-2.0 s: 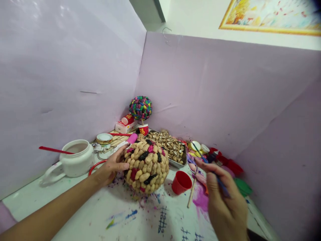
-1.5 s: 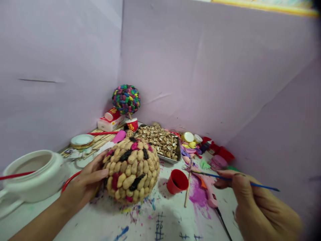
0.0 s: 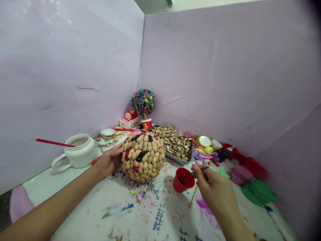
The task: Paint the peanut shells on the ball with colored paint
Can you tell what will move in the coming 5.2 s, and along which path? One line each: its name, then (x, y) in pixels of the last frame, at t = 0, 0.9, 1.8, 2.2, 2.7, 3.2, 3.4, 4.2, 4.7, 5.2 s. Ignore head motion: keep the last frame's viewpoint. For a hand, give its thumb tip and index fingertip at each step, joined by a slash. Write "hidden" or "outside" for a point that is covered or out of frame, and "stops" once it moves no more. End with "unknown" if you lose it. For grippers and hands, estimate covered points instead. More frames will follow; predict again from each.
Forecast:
thin blue paintbrush: (195, 173) (200, 186) (195, 185) (191, 185) (194, 185) (194, 184) (192, 183) (201, 174) (195, 184) (192, 183)
left hand: (125, 147)/(132, 139) (126, 152)/(132, 141) stops
right hand: (193, 165)/(194, 177) (200, 182)/(189, 180) (193, 182)/(184, 182) (192, 183)/(182, 184) (196, 183)/(186, 185) (194, 181)/(185, 185) (193, 181)/(183, 182) (200, 164)/(202, 182) (198, 181)/(187, 182) (195, 182)/(185, 185)

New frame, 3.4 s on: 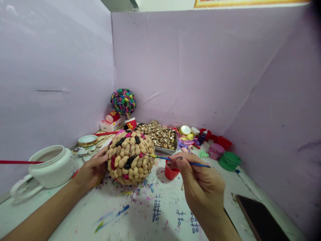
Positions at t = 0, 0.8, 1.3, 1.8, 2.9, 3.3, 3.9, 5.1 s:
thin blue paintbrush: (178, 161) (186, 156) (180, 161) (178, 162) (179, 163) (185, 162) (178, 160) (183, 157)
right hand: (178, 160)/(170, 164) (184, 147)/(187, 163) (182, 158)/(174, 161) (180, 160)/(173, 165) (178, 160)/(172, 164) (184, 158)/(177, 162) (179, 157)/(172, 161) (178, 150)/(187, 167)

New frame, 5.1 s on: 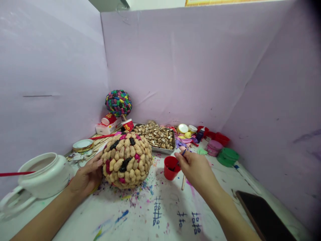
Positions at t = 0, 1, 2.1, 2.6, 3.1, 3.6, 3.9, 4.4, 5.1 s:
thin blue paintbrush: (181, 157) (174, 166) (172, 168) (172, 171) (171, 172) (189, 161) (183, 156) (202, 157) (176, 175)
left hand: (105, 157)/(109, 143) (104, 157)/(109, 143) (106, 160)/(112, 145) (105, 160)/(112, 146) (106, 159)/(113, 147) stops
right hand: (176, 150)/(186, 167) (175, 161)/(167, 168) (173, 166)/(165, 171) (170, 170)/(163, 173) (171, 169)/(164, 172) (184, 158)/(180, 159) (178, 148)/(183, 159) (197, 149)/(194, 153) (171, 172)/(168, 170)

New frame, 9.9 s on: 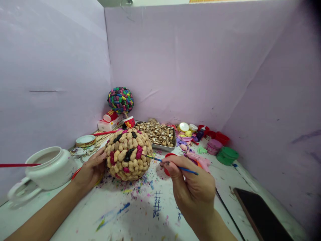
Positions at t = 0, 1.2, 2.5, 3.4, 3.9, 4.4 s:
thin blue paintbrush: (169, 164) (168, 167) (163, 181) (183, 155) (160, 155) (157, 160)
right hand: (169, 162)/(163, 164) (168, 165)/(163, 168) (160, 177)/(151, 180) (176, 154)/(171, 145) (157, 166)/(153, 151) (150, 170)/(149, 154)

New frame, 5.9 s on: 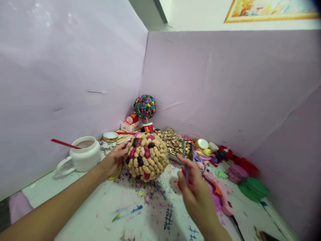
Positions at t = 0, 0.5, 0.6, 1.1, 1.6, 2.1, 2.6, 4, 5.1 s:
thin blue paintbrush: (186, 164) (204, 171) (197, 174) (213, 170) (192, 180) (194, 180) (199, 176) (201, 177) (196, 177)
right hand: (180, 172)/(178, 160) (202, 164)/(204, 180) (196, 167)/(203, 185) (211, 163)/(210, 173) (190, 180)/(184, 177) (193, 179)/(185, 176) (198, 174)/(189, 171) (201, 174)/(191, 173) (195, 174)/(187, 175)

